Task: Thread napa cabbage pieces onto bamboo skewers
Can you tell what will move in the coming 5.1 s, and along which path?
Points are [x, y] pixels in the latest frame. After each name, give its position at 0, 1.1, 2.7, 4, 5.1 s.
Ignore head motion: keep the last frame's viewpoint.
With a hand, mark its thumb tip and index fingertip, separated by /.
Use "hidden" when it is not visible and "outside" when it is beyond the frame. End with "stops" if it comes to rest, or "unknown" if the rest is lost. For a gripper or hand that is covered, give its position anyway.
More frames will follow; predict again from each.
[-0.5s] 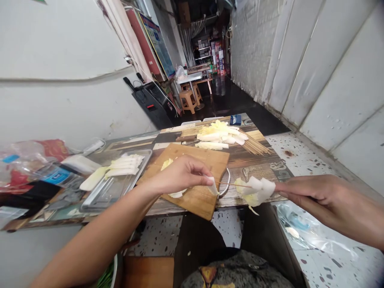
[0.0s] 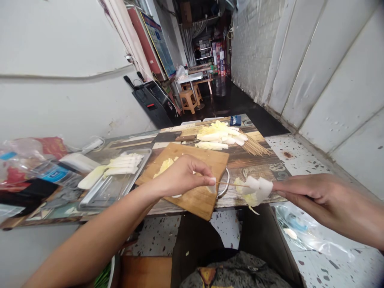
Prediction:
bamboo skewer loaded with cabbage: [256, 190] hidden [245, 177] [247, 186] [250, 187]
napa cabbage piece: [211, 186] [218, 190] [230, 170] [229, 180] [231, 184]
left hand: [216, 182]/[214, 184] [221, 191]/[219, 192] unknown

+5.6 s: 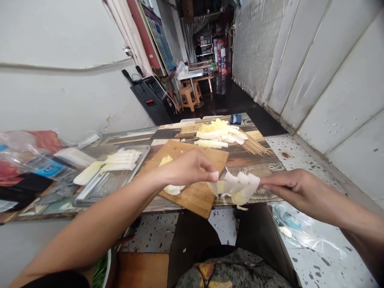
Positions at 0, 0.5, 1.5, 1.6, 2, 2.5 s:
bamboo skewer loaded with cabbage: [245, 187] [236, 178] [183, 169] [175, 169] [164, 175] [173, 178]
napa cabbage piece: [229, 182] [223, 174] [177, 158] [170, 160] [159, 166] [168, 169]
napa cabbage piece: [214, 183] [214, 171] [172, 153] [164, 154] [154, 161] [162, 163]
left hand: [218, 177]/[215, 181] [218, 162]/[219, 159] [159, 166]/[173, 164] [151, 168]/[164, 162] [140, 173]/[152, 169] [145, 174]/[156, 166]
right hand: [264, 186]/[248, 182] [253, 179]/[240, 179] [207, 170]/[206, 172] [196, 172]/[197, 174] [186, 177]/[188, 179] [198, 183]/[198, 185]

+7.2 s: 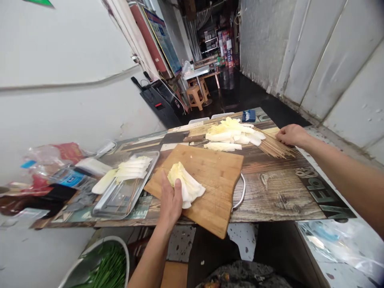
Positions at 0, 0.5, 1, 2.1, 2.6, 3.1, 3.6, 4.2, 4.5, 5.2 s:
thin bamboo skewer: hidden hidden [261, 158] [235, 191] [230, 207] [238, 212] [237, 215] [247, 224] [247, 226] [246, 228]
napa cabbage piece: hidden [199, 169] [201, 173] [207, 200] [213, 212] [217, 223] [217, 224] [221, 225] [223, 228] [230, 221]
left hand: [177, 179]/[163, 171] [168, 175]/[163, 167] [201, 181]/[204, 175] [206, 194]/[208, 186] [214, 204]/[214, 202] [213, 205]/[213, 207] [215, 208]/[215, 210] [225, 223]/[225, 222] [228, 228]/[227, 227] [237, 243]/[237, 224]
right hand: [274, 135]/[276, 136] [280, 142]/[283, 138] [277, 162]/[275, 165] [254, 203]/[241, 190] [240, 218]/[227, 204] [254, 222]/[236, 208] [257, 225]/[236, 211] [267, 238]/[250, 230] [264, 239]/[247, 230] [259, 234]/[245, 228]

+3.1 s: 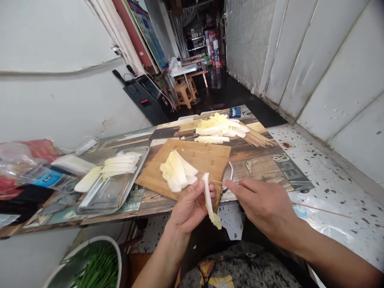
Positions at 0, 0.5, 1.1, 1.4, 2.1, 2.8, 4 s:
thin bamboo skewer: [227, 185] [226, 187] [234, 192] [234, 194] [234, 195] [244, 216] [272, 149]
napa cabbage piece: [209, 200] [210, 200] [213, 200] [215, 201] [221, 195] [223, 214] [254, 148]
left hand: [206, 181]/[206, 185] [208, 184]/[208, 187] [217, 192]/[217, 195] [219, 195]/[218, 197] [227, 206]/[227, 194] [229, 224]/[228, 229] unknown
right hand: [239, 190]/[225, 183] [242, 191]/[225, 184] [249, 199]/[237, 197] [247, 200]/[235, 197] [244, 196]/[233, 197] [262, 222]/[253, 227] [272, 157]/[265, 154]

